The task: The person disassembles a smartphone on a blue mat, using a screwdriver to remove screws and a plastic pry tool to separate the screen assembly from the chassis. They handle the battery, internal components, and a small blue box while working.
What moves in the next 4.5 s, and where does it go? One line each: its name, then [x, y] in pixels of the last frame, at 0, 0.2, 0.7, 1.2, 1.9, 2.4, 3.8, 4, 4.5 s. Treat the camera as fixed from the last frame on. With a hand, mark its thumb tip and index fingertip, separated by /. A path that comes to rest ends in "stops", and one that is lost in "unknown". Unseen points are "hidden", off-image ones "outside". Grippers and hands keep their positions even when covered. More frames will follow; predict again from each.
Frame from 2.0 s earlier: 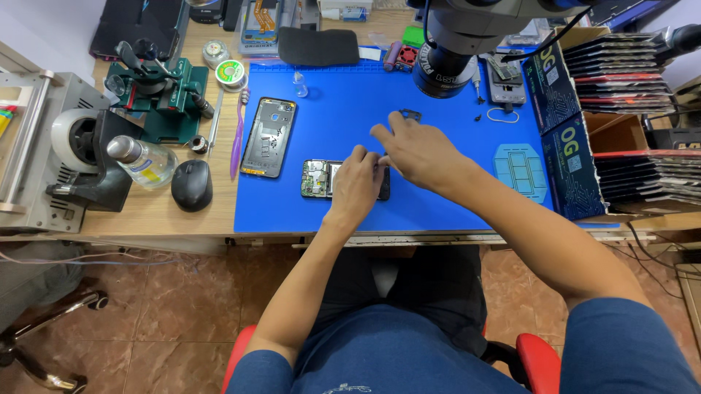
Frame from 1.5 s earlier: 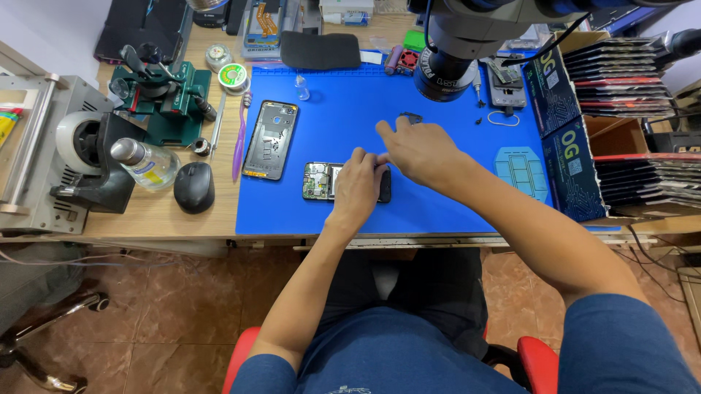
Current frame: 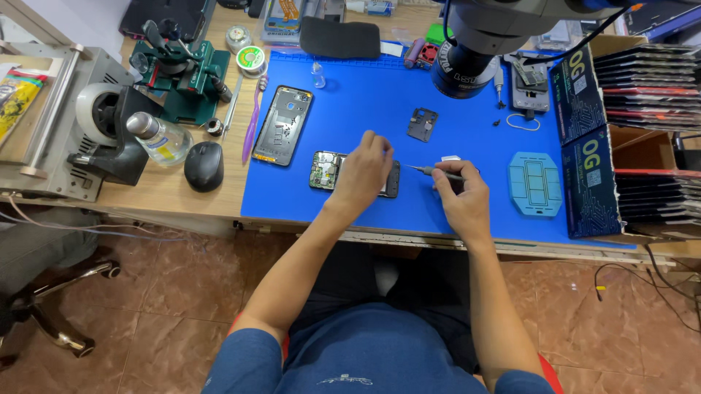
silver precision screwdriver: [440, 173] [433, 180] [432, 185] [408, 180] [412, 169] [415, 168] [399, 170] stops
left hand: [393, 152]/[385, 151] [330, 117]/[330, 120] [301, 118]/[307, 115] [403, 185]/[399, 179] [402, 199]/[396, 167] stops
right hand: [438, 169]/[439, 167] [428, 177]/[429, 175] [427, 180]/[428, 181] [410, 181]/[414, 178] [408, 171]/[420, 169] [407, 170]/[422, 170] [405, 182]/[393, 159] stops

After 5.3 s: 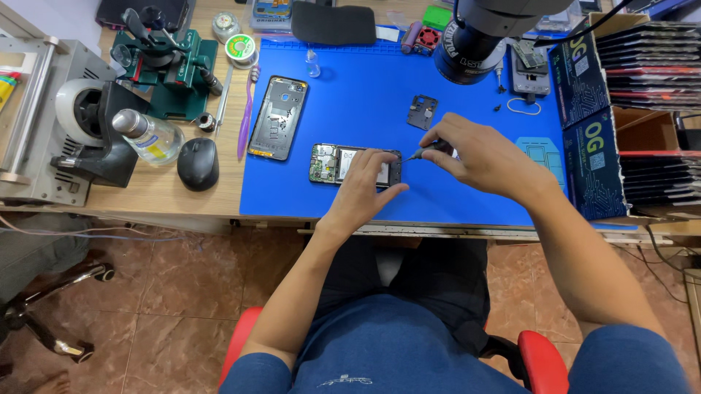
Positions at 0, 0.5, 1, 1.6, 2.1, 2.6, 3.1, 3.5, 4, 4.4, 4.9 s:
silver precision screwdriver: [432, 149] [437, 174] [430, 176] hidden hidden hidden hidden [394, 176] [392, 172] [393, 177] [395, 176]
left hand: [405, 183]/[397, 160] [358, 137]/[351, 144] [271, 122]/[274, 110] [391, 190]/[388, 182] [392, 187]/[391, 178] [403, 192]/[384, 176] [397, 195]/[385, 178] [392, 188]/[386, 183] stops
right hand: [426, 155]/[427, 146] [430, 177]/[428, 169] [418, 181]/[417, 174] [395, 178]/[407, 174] [404, 176]/[406, 165] [389, 183]/[380, 150] [401, 179]/[382, 152] [392, 190]/[395, 159] [390, 183]/[391, 154] [398, 186]/[382, 167] [396, 191]/[387, 163]

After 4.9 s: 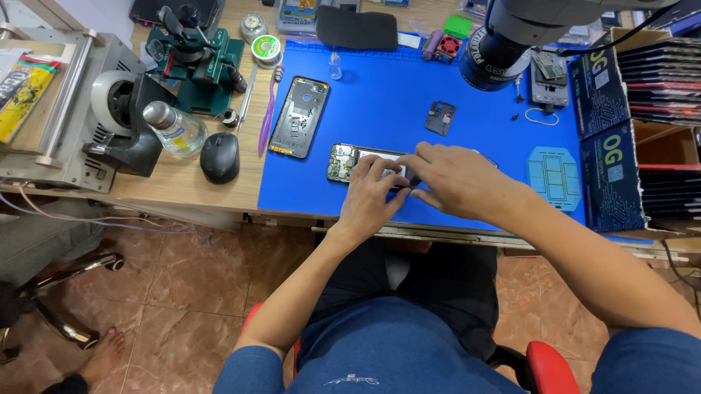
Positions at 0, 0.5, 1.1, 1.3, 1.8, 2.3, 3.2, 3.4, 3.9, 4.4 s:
silver precision screwdriver: [413, 178] [413, 175] [416, 178] [416, 175] [447, 172] [443, 176] [417, 177] [415, 175] [419, 178] [421, 177]
right hand: [414, 192]/[406, 165] [409, 190]/[412, 161] [420, 188]/[408, 169] [420, 185]/[412, 164] [437, 175]/[433, 167] [433, 179]/[430, 174] [430, 177]/[436, 170] [419, 175]/[425, 164] [414, 191]/[423, 159] [422, 187]/[422, 161]

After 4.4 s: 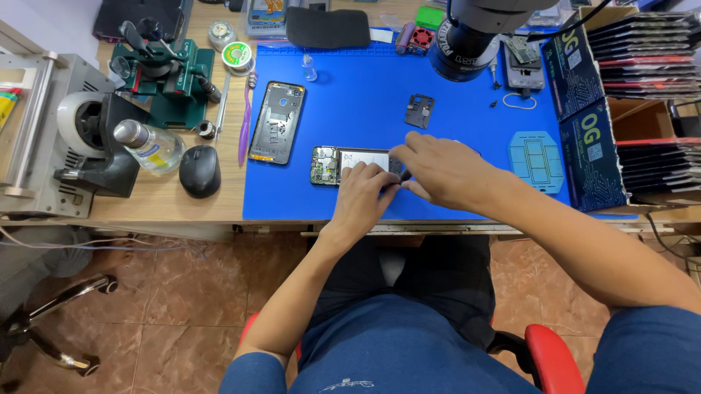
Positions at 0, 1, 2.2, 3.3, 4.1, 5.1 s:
opened smartphone with exposed battery: [356, 167] [356, 167] [357, 169] [359, 166] [356, 150] [390, 172]
silver precision screwdriver: [403, 174] [409, 173] [452, 164] [497, 126] [498, 118] [498, 118]
blue-handled pry tool: hidden hidden [461, 149] [461, 149] [471, 158] [443, 128]
small black phone speaker cover: [395, 166] [395, 166] [395, 166] [395, 166] [385, 127] [391, 130]
left hand: [396, 185]/[396, 182] [399, 184]/[398, 182] [285, 116]/[282, 114] [382, 190]/[387, 145] [380, 131]/[376, 120] [392, 133]/[391, 124]
right hand: [405, 183]/[403, 157] [406, 186]/[399, 158] [447, 161]/[448, 157] [495, 129]/[497, 122] [462, 152]/[466, 149] [427, 124]/[432, 128]

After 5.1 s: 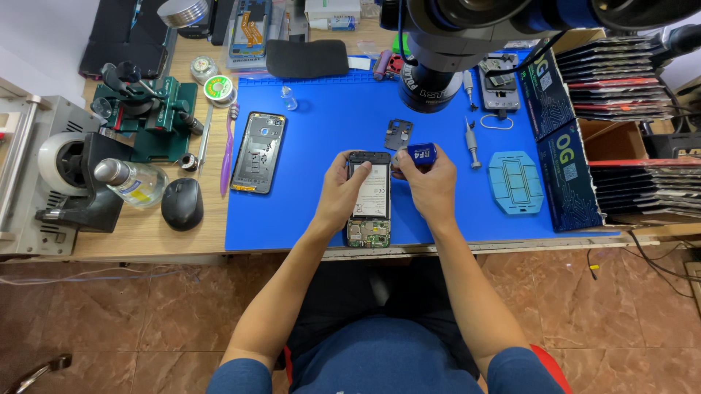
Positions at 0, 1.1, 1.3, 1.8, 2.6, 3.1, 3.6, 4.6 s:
opened smartphone with exposed battery: [369, 199] [370, 201] [369, 201] [368, 202] [365, 217] [354, 201] stops
blue-handled pry tool: [418, 155] [414, 156] [414, 155] [409, 159] [423, 166] [423, 177] [412, 183] [429, 175]
small black phone speaker cover: [369, 158] [369, 160] [367, 160] [364, 160] [374, 172] [382, 171] [384, 169] [391, 175]
left hand: [368, 162]/[368, 153] [372, 164]/[369, 156] [369, 164]/[366, 157] [368, 166]/[362, 159] [379, 181]/[382, 167] [386, 183]/[383, 173] [391, 182]/[387, 174] [396, 190]/[394, 175]
right hand: [402, 153]/[407, 156] [396, 153]/[400, 158] [395, 151]/[399, 158] [389, 152]/[397, 159] [404, 166]/[406, 166] [404, 175]/[410, 176] [400, 178]/[403, 179] [411, 176]/[416, 179]

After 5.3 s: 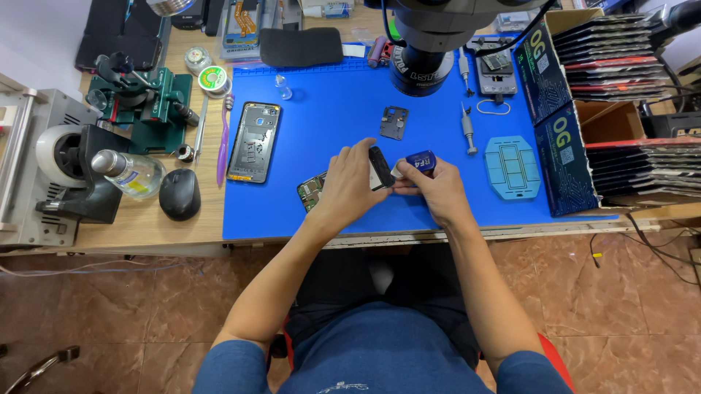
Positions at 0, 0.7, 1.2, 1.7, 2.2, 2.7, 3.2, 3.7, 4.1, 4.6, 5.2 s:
blue-handled pry tool: [416, 163] [415, 159] [414, 159] [424, 150] [418, 153] [408, 158] [416, 155] [408, 159] [410, 162] [421, 158] [427, 162]
small black phone speaker cover: [381, 166] [381, 162] [382, 165] [387, 168] [386, 170] [383, 172] [379, 170] [374, 169] [346, 148] [259, 157] [261, 158]
left hand: [389, 193]/[372, 141] [393, 185]/[379, 141] [396, 187]/[384, 143] [393, 191]/[384, 142] [392, 192]/[383, 149] [391, 192]/[385, 147] [393, 193]/[380, 152] [386, 187]/[378, 149] [365, 163]/[348, 133] [275, 160]/[253, 145] [354, 172]/[348, 154]
right hand: [400, 163]/[402, 168] [397, 160]/[402, 165] [398, 161]/[399, 164] [404, 148]/[407, 153] [398, 147]/[403, 153] [389, 153]/[397, 162] [397, 151]/[400, 155] [390, 154]/[394, 159] [395, 158]/[397, 161] [411, 156]/[423, 139] [417, 166]/[425, 140]

